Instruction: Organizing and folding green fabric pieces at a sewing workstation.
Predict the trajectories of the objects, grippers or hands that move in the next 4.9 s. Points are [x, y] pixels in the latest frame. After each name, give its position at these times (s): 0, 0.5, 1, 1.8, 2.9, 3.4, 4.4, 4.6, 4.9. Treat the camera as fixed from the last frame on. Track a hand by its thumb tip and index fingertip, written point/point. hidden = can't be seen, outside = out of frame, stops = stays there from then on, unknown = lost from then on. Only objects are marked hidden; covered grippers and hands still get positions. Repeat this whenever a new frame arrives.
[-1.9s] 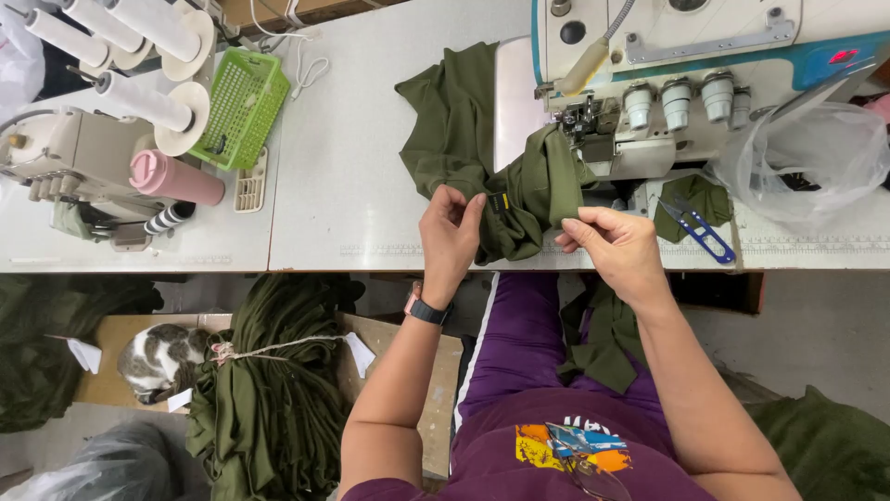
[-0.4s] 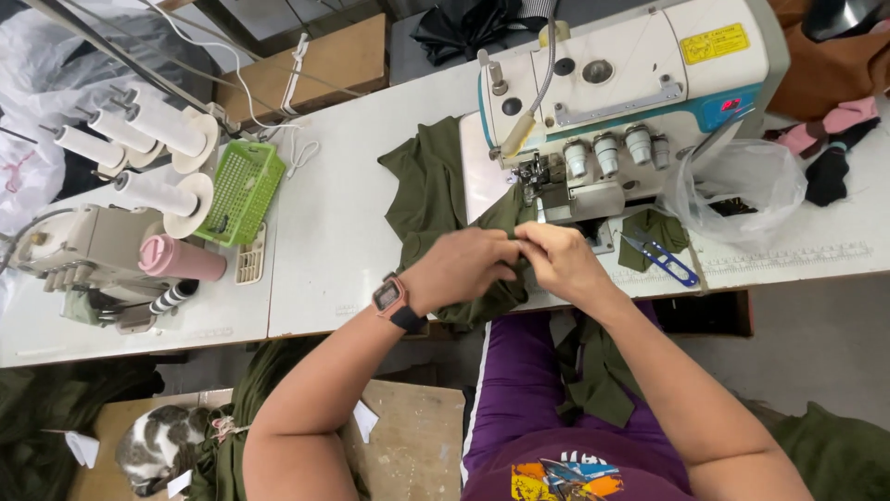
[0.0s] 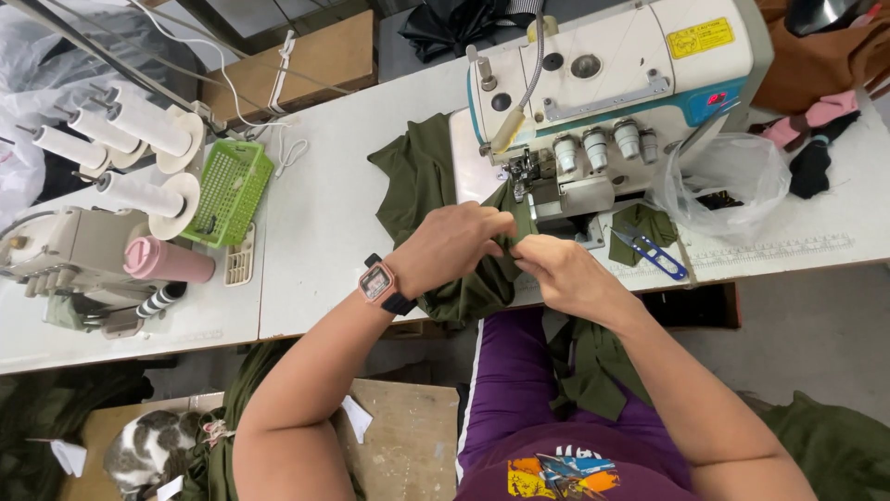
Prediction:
olive green garment: [438, 202] [441, 200] [437, 205] [431, 201] [446, 233] [442, 215] [424, 186] [423, 185] [430, 202]
left hand: [503, 252]/[499, 239] [502, 243]/[496, 245] [493, 235]/[494, 233] [480, 234]/[481, 220] [467, 186]/[472, 181] [463, 171]/[469, 173] [498, 229]/[485, 220] [501, 225]/[480, 218] [514, 240]/[502, 244]
right hand: [523, 258]/[522, 269] [511, 245]/[507, 235] [506, 235]/[512, 214] [491, 222]/[491, 222] [482, 268]/[482, 245] [490, 246]/[487, 244] [511, 245]/[505, 246] [510, 237]/[504, 238] [514, 237]/[506, 240]

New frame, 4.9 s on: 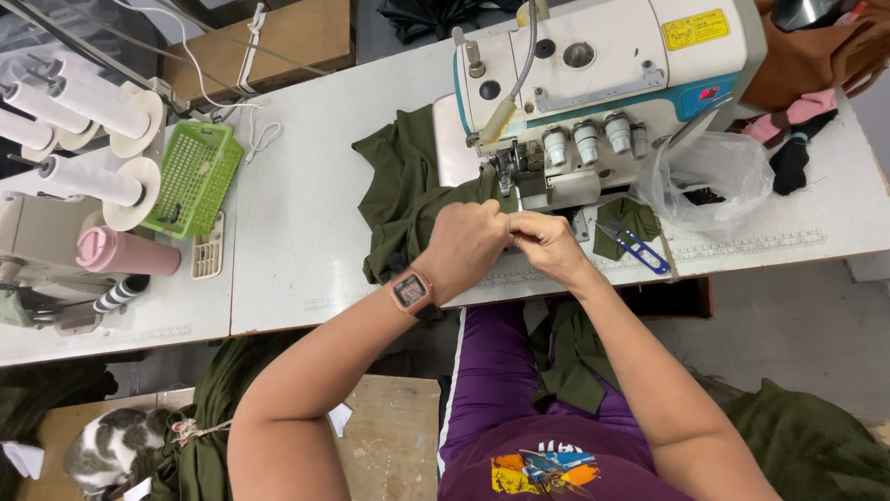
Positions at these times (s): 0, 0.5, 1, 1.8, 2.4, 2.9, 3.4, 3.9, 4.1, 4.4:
olive green garment: [414, 195] [417, 195] [433, 204] [437, 215] [438, 221] [414, 183] [417, 204] [411, 195] [415, 200] [417, 204]
left hand: [501, 235]/[489, 240] [490, 246]/[497, 231] [406, 236]/[408, 214] [457, 169]/[466, 170] [464, 182]/[458, 184] [493, 223]/[477, 228] [504, 249]/[496, 256] [488, 229]/[493, 228] [497, 235]/[500, 238] [499, 237]/[501, 247]
right hand: [501, 232]/[494, 236] [498, 236]/[489, 239] [498, 241]/[498, 243] [503, 236]/[504, 241] [498, 237]/[500, 239] [502, 241]/[495, 240] [508, 234]/[497, 243] [508, 231]/[494, 228] [517, 223]/[495, 227] [523, 219]/[497, 217]

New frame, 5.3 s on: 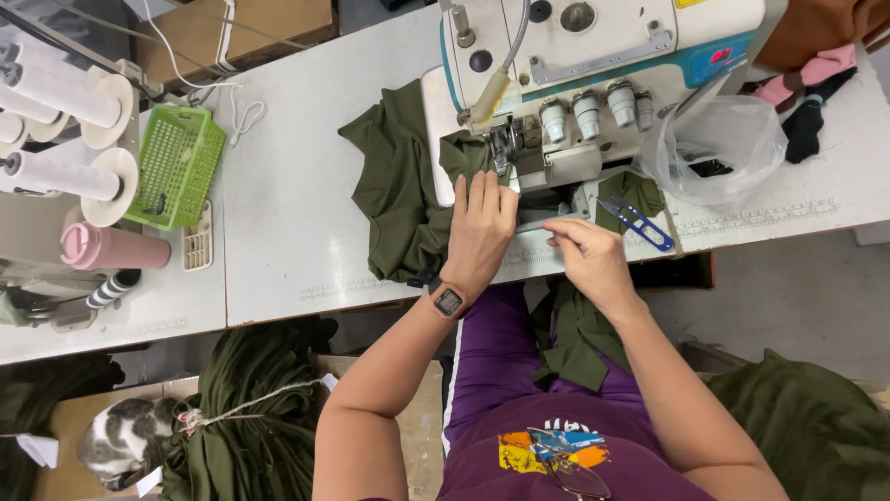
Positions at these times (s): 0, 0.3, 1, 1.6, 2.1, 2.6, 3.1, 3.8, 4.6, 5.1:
olive green garment: [409, 188] [408, 188] [406, 185] [413, 199] [392, 190] [408, 191] [378, 179] [384, 199] [386, 206] [389, 205]
blue thread snips: [638, 223] [629, 218] [587, 209] [558, 206] [625, 207] [635, 214] stops
left hand: [501, 191]/[498, 189] [498, 187]/[498, 182] [470, 170]/[468, 148] [302, 215]/[273, 211] [336, 197]/[341, 201] [384, 193]/[367, 175] [295, 148]/[284, 120] [432, 238]/[434, 231] [438, 249]/[429, 245] [426, 246]/[423, 238]
right hand: [560, 231]/[540, 227] [627, 230]/[628, 221] [580, 219]/[595, 195] [556, 214]/[561, 197] [616, 212]/[627, 199] [461, 245]/[458, 227] [431, 275]/[424, 276] [461, 220]/[459, 214] [441, 249]/[433, 247] [460, 237]/[454, 233]

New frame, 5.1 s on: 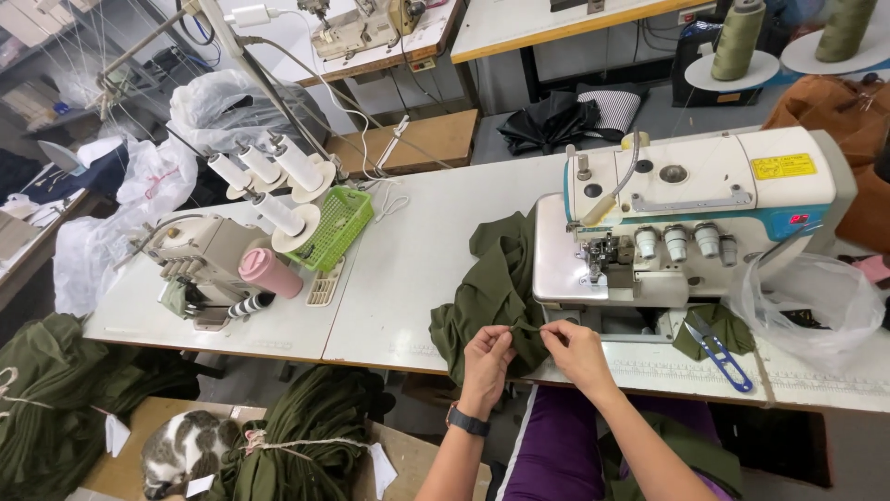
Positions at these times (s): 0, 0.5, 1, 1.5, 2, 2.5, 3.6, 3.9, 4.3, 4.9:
left hand: [513, 332]/[511, 326] [496, 338]/[493, 325] [503, 331]/[504, 326] [482, 319]/[486, 309] [481, 319]/[485, 339] [497, 342]/[499, 347] [471, 317]/[473, 325] [484, 322]/[486, 324] [519, 317]/[519, 314] [524, 317]/[527, 316]
right hand: [544, 332]/[539, 328] [546, 330]/[542, 325] [545, 341]/[539, 331] [537, 322]/[532, 318] [548, 318]/[541, 314] [557, 318]/[549, 312] [539, 331]/[544, 345] [550, 334]/[545, 330] [592, 335]/[585, 327] [718, 362]/[727, 355]

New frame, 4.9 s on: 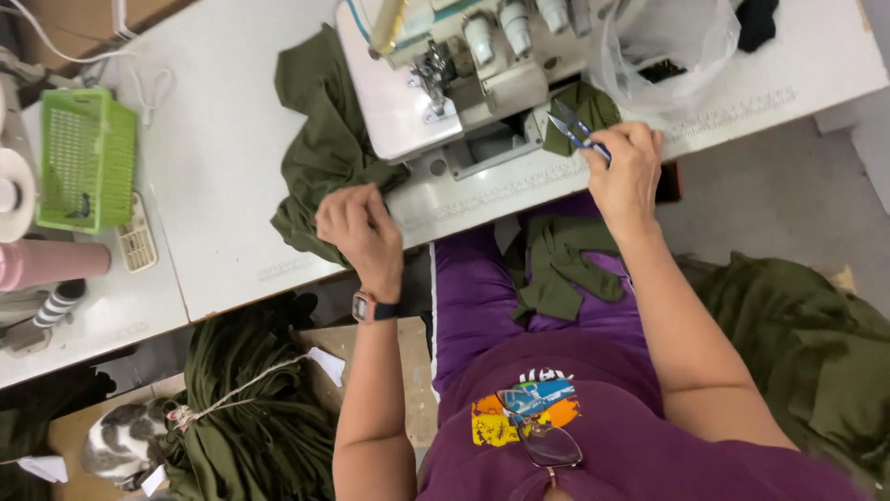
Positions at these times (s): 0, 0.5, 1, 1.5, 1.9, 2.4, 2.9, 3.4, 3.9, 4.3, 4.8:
olive green garment: [328, 146] [329, 165] stops
bunch of green fabric strips: [563, 264] [573, 260] [549, 295] [540, 295] [538, 301] [530, 340] [517, 323] [518, 323] [494, 296] [499, 311] [463, 254]
left hand: [369, 193]/[372, 190] [559, 272]/[572, 246] [533, 241]/[547, 230] [517, 245]/[529, 215] [522, 255]/[519, 231] [496, 273]/[519, 286] [469, 280]/[465, 284] [465, 250]/[455, 236] [439, 226]/[435, 248] [467, 234]/[454, 202] [420, 233]/[418, 216]
right hand: [587, 149]/[594, 140] [586, 301]/[592, 279] [554, 284]/[569, 290] [561, 233]/[537, 228] [536, 246]/[525, 239] [522, 287]/[503, 288] [503, 254]/[484, 245] [486, 260]/[487, 266] [475, 253]/[460, 217] [479, 229]/[458, 215] [462, 208]/[448, 203]

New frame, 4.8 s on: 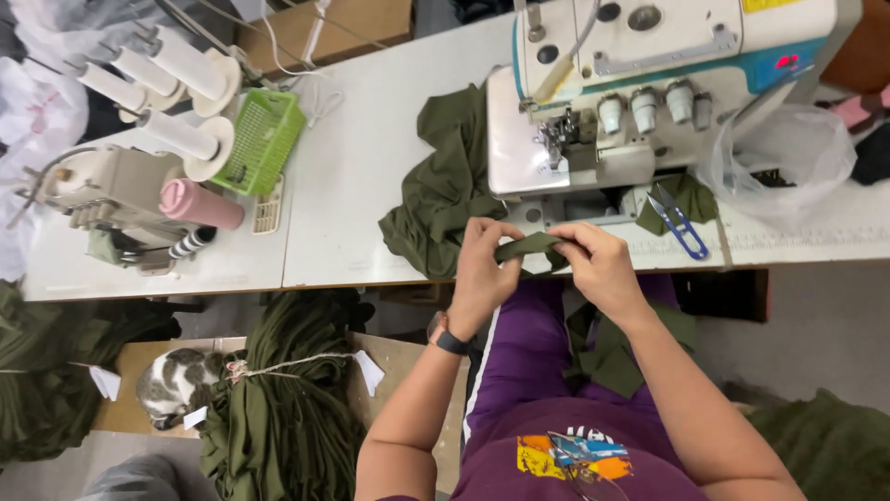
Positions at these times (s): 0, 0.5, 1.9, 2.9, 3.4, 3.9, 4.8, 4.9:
bunch of green fabric strips: [556, 271] [554, 284] [568, 280] [565, 282] [576, 337] [579, 333] [574, 331] [566, 332]
left hand: [515, 254]/[520, 237] [511, 246]/[511, 246] [535, 278]/[541, 275] [541, 279]/[538, 277] [539, 267]/[573, 284] [553, 312]/[553, 310] [536, 299]/[538, 295] [525, 297]/[525, 292]
right hand: [557, 243]/[547, 234] [552, 246]/[536, 236] [569, 252]/[575, 271] [544, 268]/[543, 278] [554, 304]/[541, 309] [578, 311]/[566, 294] [553, 297]/[543, 291] [542, 298]/[533, 293]

